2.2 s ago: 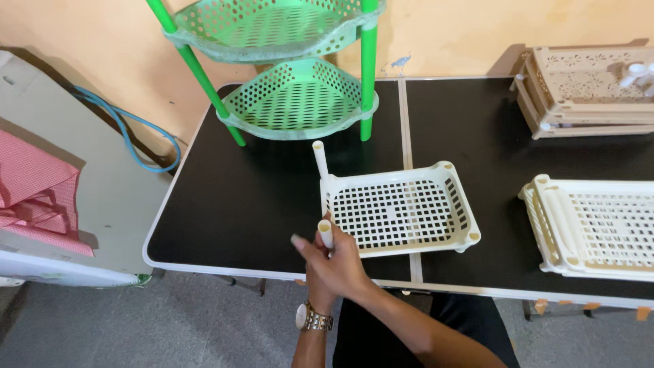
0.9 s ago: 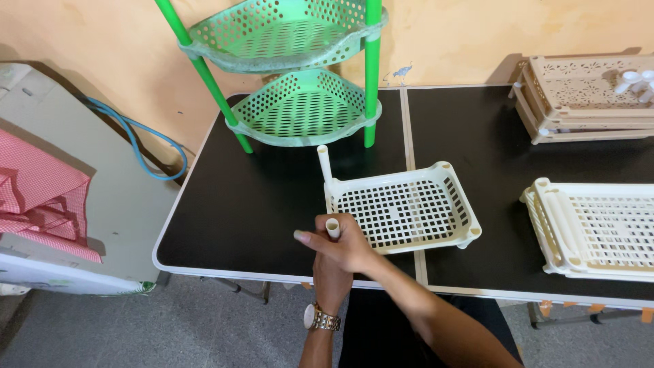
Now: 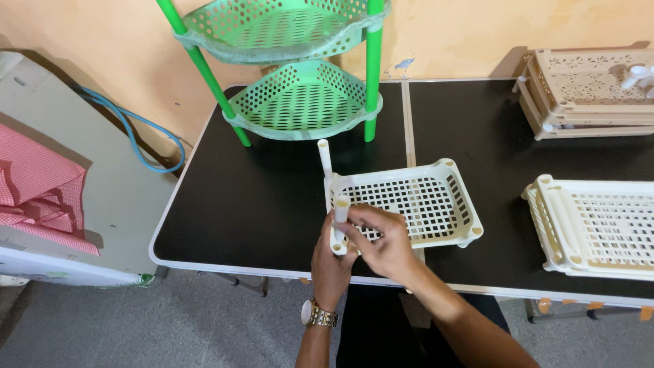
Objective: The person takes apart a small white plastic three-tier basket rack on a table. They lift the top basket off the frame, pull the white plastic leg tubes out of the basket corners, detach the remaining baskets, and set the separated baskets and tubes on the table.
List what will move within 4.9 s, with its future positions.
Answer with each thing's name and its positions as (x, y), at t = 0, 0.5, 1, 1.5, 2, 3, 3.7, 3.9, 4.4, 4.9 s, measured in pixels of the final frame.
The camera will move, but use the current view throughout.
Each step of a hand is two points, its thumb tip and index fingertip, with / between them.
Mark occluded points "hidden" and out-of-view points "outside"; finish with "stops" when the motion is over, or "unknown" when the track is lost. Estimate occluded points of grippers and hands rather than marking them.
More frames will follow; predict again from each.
white perforated basket: (403, 209) (401, 211) (431, 229) (431, 229) (437, 230) (436, 222) (439, 217) stops
long white tube: (340, 217) (550, 186) (596, 227) hidden hidden hidden hidden hidden hidden hidden
long white tube: (325, 158) (325, 158) (325, 158) (325, 158) (351, 176) stops
left hand: (356, 244)/(331, 210) (352, 243)/(331, 211) (371, 260)/(342, 222) (351, 228)/(335, 205) (364, 210)/(359, 180) (364, 208)/(365, 185) stops
right hand: (343, 228)/(340, 215) (548, 182)/(554, 175) (594, 223)/(600, 225) (600, 188)/(601, 176) (373, 143)/(349, 165) (343, 172)/(355, 155) (331, 175)/(367, 175) (333, 169)/(361, 173) (327, 164)/(358, 179) (337, 177)/(346, 167)

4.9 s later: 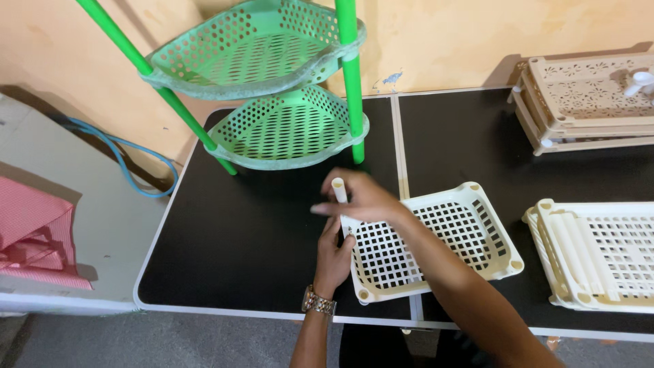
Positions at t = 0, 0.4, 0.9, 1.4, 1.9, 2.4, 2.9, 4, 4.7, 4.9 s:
white perforated basket: (429, 243) (429, 242) (429, 242) (429, 241) (429, 241) (427, 242) (421, 241) (402, 246) (419, 216) (425, 225)
long white tube: (341, 196) (342, 195) (341, 194) (342, 193) (341, 194) (335, 189) (527, 179) (630, 259) hidden hidden
left hand: (351, 236)/(353, 211) (352, 237)/(351, 207) (350, 236)/(350, 208) (351, 234)/(350, 207) (351, 234)/(350, 207) (350, 232)/(350, 207) (348, 233)/(349, 208) (336, 230)/(330, 228) (345, 244)/(340, 227) (325, 251)/(332, 244)
right hand: (320, 210)/(329, 199) (331, 207)/(354, 196) (335, 204)/(330, 191) (332, 200)/(353, 197) (334, 203)/(329, 184) (333, 200)/(329, 189) (530, 203)/(543, 194) (644, 257)/(637, 241) (516, 195)/(508, 183) (560, 195)/(503, 200)

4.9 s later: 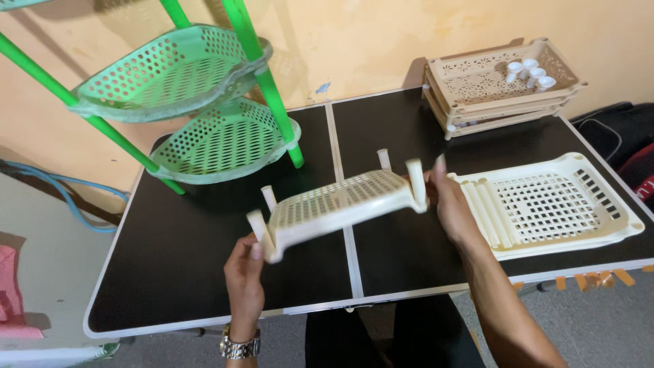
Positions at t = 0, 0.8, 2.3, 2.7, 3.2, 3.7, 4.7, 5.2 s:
white perforated basket: (342, 208) (334, 226) (331, 225) (329, 232) (325, 235) stops
short white foot tube: (416, 178) (416, 178) (399, 226) (403, 202) stops
short white foot tube: (384, 159) (384, 159) (384, 159) (384, 159) (384, 159) (364, 177) (360, 182) (361, 177)
left hand: (260, 245)/(269, 239) (306, 273)/(280, 244) (367, 268)/(377, 231) (364, 277)/(373, 240) (380, 257)/(367, 223) stops
right hand: (438, 164)/(406, 177) (388, 239)/(391, 219) (396, 240)/(392, 213) (402, 209)/(403, 191) (374, 190)/(392, 175) (365, 189)/(369, 182) (368, 191)/(359, 181) (376, 180)/(368, 171)

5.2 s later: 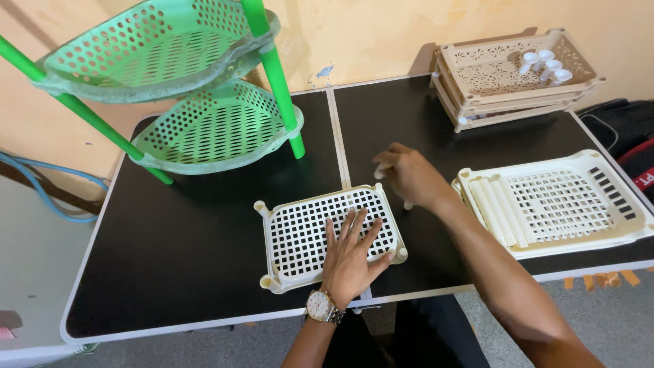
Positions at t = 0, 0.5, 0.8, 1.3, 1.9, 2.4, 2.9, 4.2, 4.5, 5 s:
short white foot tube: (380, 172) (399, 190) (392, 180) stops
short white foot tube: (269, 282) (269, 282) (269, 282) (269, 282) (274, 284) (272, 284) (391, 162) (412, 175) stops
left hand: (392, 254)/(377, 221) (402, 257)/(380, 210) (388, 263)/(361, 220) (369, 257)/(354, 227) (376, 263)/(357, 230) (375, 260)/(358, 228) (375, 260)/(359, 229) (370, 259)/(354, 236) stops
right hand: (387, 174)/(378, 164) (396, 190)/(407, 179) (390, 186)/(402, 171) (279, 280)/(288, 247) (273, 286)/(262, 279) (277, 277)/(261, 279) (395, 166)/(392, 154) (251, 217)/(278, 197) (258, 206)/(274, 198) (257, 209)/(272, 192)

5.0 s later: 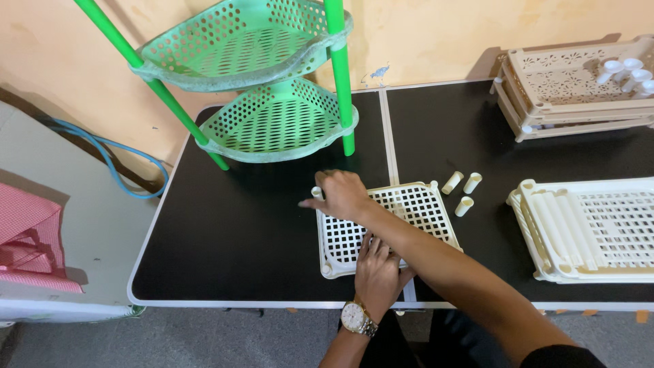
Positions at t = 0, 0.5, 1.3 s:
short white foot tube: (318, 194) (318, 194) (356, 168)
left hand: (417, 265)/(402, 244) (420, 263)/(407, 239) (426, 265)/(410, 231)
right hand: (308, 203)/(323, 188) (315, 204)/(311, 181) (353, 167)/(351, 159)

